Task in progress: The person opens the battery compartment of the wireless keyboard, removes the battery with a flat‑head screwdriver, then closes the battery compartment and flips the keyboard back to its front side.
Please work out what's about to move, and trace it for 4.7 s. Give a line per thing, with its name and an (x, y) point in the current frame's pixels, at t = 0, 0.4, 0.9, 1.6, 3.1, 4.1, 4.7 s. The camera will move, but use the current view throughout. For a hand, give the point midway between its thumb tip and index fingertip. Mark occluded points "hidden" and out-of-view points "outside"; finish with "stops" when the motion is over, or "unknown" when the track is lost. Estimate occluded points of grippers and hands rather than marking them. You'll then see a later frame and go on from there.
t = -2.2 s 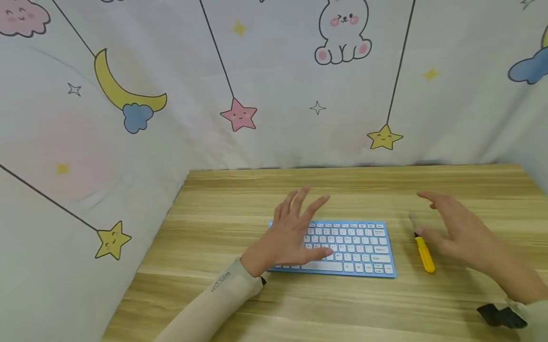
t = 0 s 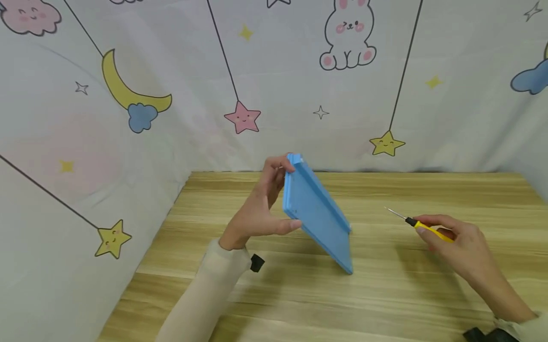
blue wireless keyboard: (318, 213) (309, 232) (308, 249) (311, 259) stops
yellow-handled screwdriver: (424, 228) (424, 228) (419, 229) (409, 229) (402, 231) (386, 233) (379, 231)
small blue battery cover: hidden (348, 219) (343, 230) hidden (330, 218) (317, 223) (317, 223)
left hand: (292, 194) (265, 220) (262, 243) (338, 233) (326, 220) (291, 234) (292, 236)
right hand: (409, 224) (408, 224) (404, 226) (394, 224) (385, 225) (365, 231) (363, 234)

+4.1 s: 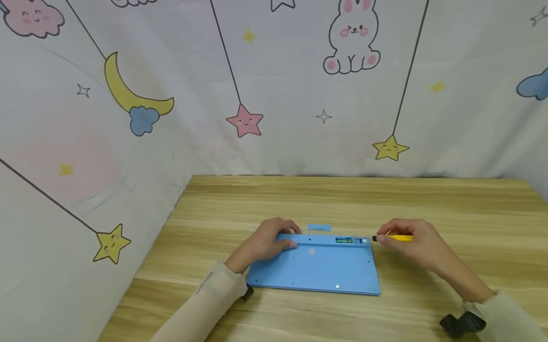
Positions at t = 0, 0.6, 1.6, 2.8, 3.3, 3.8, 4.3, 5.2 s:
yellow-handled screwdriver: (390, 238) (384, 237) (385, 236) (391, 240) (399, 245) (398, 243) (392, 252) (386, 257)
green battery: (344, 240) (344, 240) (344, 240) (346, 242) (345, 241) hidden hidden (300, 224)
left hand: (293, 239) (294, 241) (294, 241) (349, 243) (346, 239) (318, 219) (299, 218) (291, 214)
right hand: (369, 237) (367, 239) (367, 238) (373, 236) (382, 236) (385, 231) (378, 239) (374, 246)

